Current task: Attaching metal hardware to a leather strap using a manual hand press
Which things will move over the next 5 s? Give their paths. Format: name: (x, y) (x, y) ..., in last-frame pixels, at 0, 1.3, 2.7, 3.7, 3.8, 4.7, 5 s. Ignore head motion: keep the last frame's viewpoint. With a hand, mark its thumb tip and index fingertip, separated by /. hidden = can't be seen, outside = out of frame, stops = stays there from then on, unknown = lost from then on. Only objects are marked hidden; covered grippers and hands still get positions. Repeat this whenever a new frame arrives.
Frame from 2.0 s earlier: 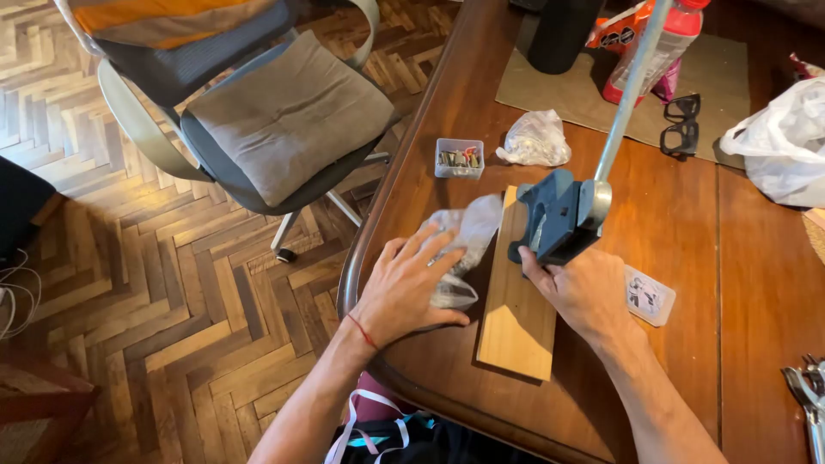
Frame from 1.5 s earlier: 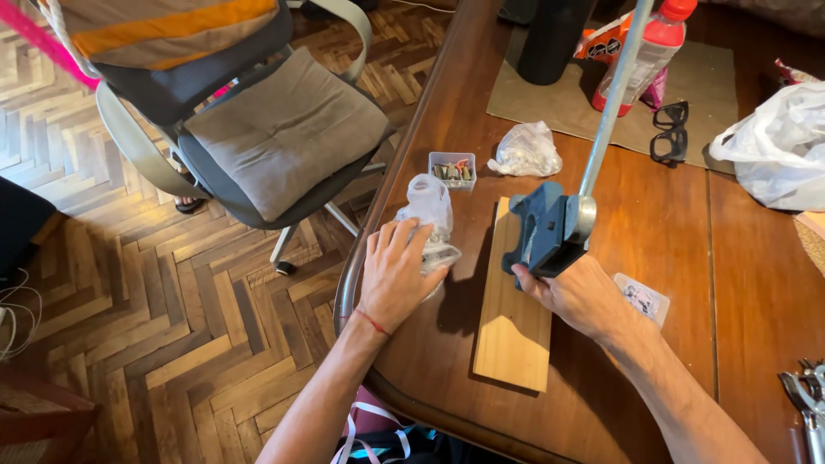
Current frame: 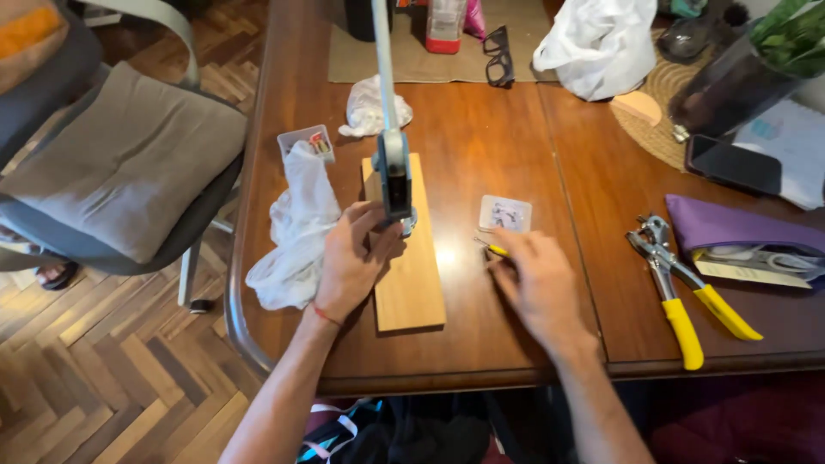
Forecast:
left hand: (403, 230)/(396, 220) (400, 231)/(395, 219) (410, 237)/(381, 202) (406, 239)/(379, 198) (408, 240)/(379, 199) (403, 226)/(401, 213) (404, 224)/(400, 213)
right hand: (491, 264)/(495, 232) (414, 222)/(422, 251) (384, 225)/(414, 229) (390, 223)/(428, 225) (391, 224)/(426, 223) (424, 211)/(427, 236) (418, 216)/(432, 238)

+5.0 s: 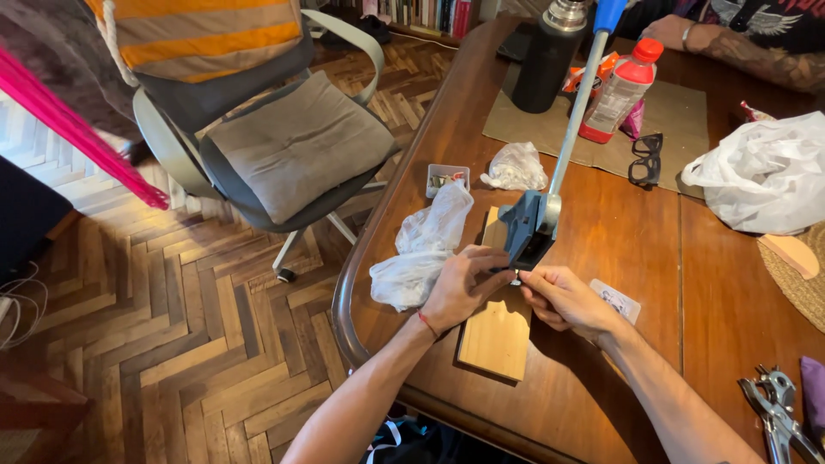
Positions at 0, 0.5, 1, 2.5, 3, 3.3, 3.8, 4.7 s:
small yellow seam ripper with clear cap: hidden hidden hidden (597, 342) (530, 300) (531, 308) (520, 309) (521, 293)
left hand: (513, 276)/(512, 265) (515, 276)/(513, 267) (514, 277)/(515, 267) (470, 291)/(474, 289) (504, 284)/(505, 256) (508, 289)/(498, 284) (500, 286)/(505, 270) (496, 290)/(488, 286)
right hand: (524, 273)/(529, 298) (521, 273)/(527, 296) (525, 273)/(524, 294) (599, 361)/(613, 343) (526, 309)/(529, 295) (520, 318)/(518, 299) (508, 323)/(504, 307) (513, 301)/(508, 303)

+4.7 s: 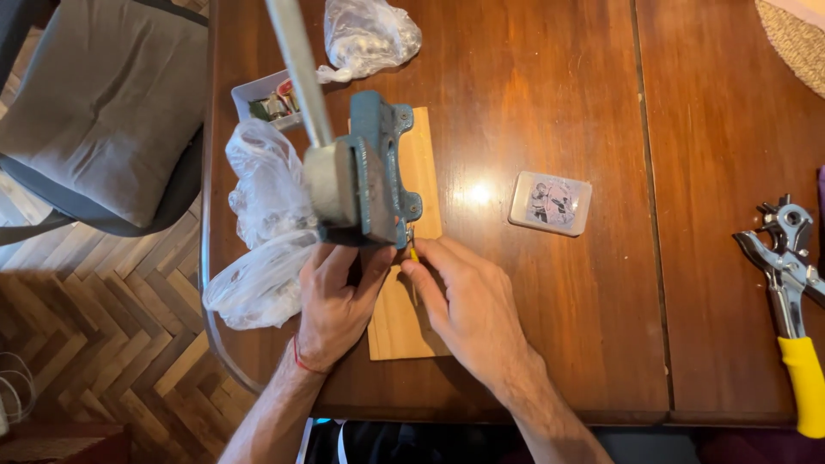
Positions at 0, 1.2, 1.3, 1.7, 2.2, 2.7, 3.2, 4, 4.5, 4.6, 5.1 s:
small yellow seam ripper with clear cap: (412, 255) (475, 202) (463, 177) (413, 177) (408, 177) (403, 183) (404, 190) (599, 245) (724, 266) (726, 268) (727, 272)
right hand: (411, 264)/(410, 262) (470, 216)/(462, 209) (451, 192)/(450, 194) (399, 200)/(411, 192) (395, 200)/(406, 193) (389, 208)/(398, 198) (395, 210)/(402, 198) (602, 259)/(591, 247) (714, 282)/(746, 267) (724, 296)/(745, 290) outside

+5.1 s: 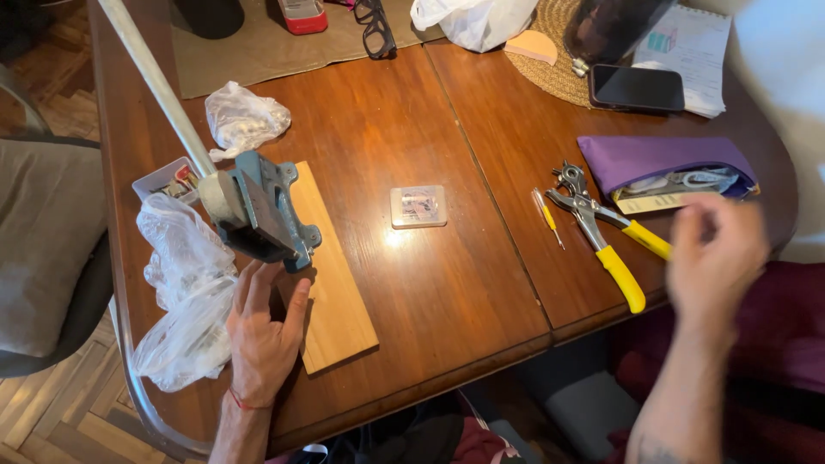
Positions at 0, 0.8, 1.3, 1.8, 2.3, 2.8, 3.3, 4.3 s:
tall translucent plastic bag of metal hardware: (182, 250) (182, 250) (182, 250) (182, 250) (182, 250) (182, 250) (182, 250) (211, 343)
smaller open translucent bag of metal hardware: (184, 339) (184, 339) (184, 339) (184, 339) (184, 339) (204, 361) (199, 381) (396, 378)
left hand: (304, 284)/(284, 264) (304, 280)/(283, 259) (306, 281)/(283, 259) (291, 270)/(291, 262) (286, 323)/(277, 305) (200, 386)/(191, 390) (229, 399)/(184, 371) (201, 370)/(206, 358)
right hand: (695, 210)/(686, 200) (678, 174)/(702, 157) (690, 162)/(684, 162) (534, 216)/(529, 215) (316, 238)/(343, 252) (319, 296)/(345, 306) (239, 393)/(235, 390) (368, 397)/(364, 327)

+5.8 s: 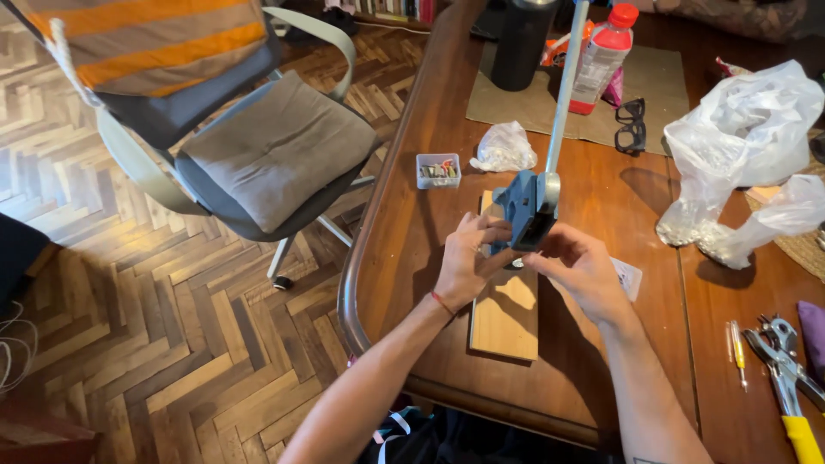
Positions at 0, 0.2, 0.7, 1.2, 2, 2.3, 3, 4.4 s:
left hand: (522, 253)/(515, 240) (516, 271)/(498, 232) (516, 281)/(509, 244) (517, 285)/(504, 238) (520, 277)/(507, 242) (526, 282)/(511, 245) (521, 277)/(515, 250) (533, 254)/(522, 243)
right hand: (517, 262)/(523, 240) (514, 256)/(512, 245) (496, 254)/(515, 231) (502, 282)/(528, 231) (505, 248)/(540, 229) (509, 246)/(549, 221) (516, 243)/(542, 206) (540, 261)/(555, 280)

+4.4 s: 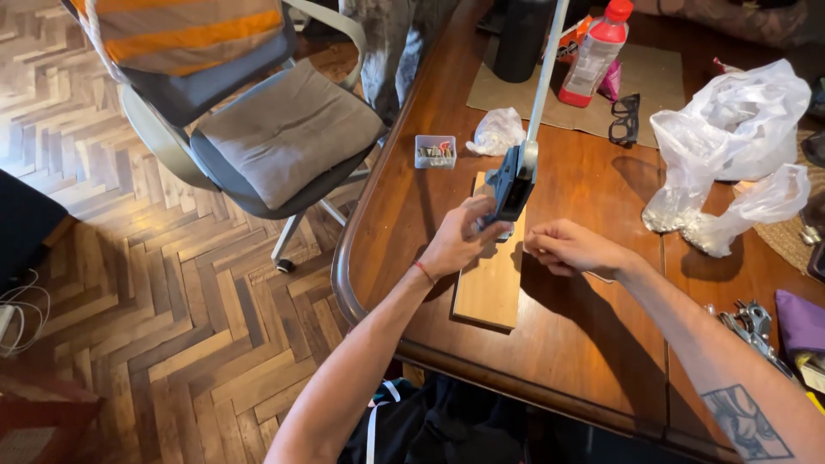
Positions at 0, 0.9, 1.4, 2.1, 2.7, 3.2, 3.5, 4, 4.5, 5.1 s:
small knotted plastic bag of metal pieces: (498, 133) (498, 133) (498, 133) (498, 133) (498, 133) (498, 133) (501, 136) (599, 147) (591, 261) (541, 279)
left hand: (516, 227)/(507, 217) (507, 224)/(500, 208) (501, 235)/(498, 208) (503, 241)/(494, 212) (508, 262)/(507, 253) (426, 142)/(426, 142) (431, 144)/(431, 147) (453, 195)/(453, 191) (552, 294)/(557, 247) (513, 306)/(510, 271)
right hand: (525, 238)/(538, 257) (539, 216)/(535, 210) (481, 211)/(504, 212) (476, 215)/(495, 210) (517, 264)/(522, 256) (551, 171)/(551, 164) (507, 136)/(526, 121) (623, 145)/(620, 151) (620, 253)/(592, 235) (580, 266)/(558, 252)

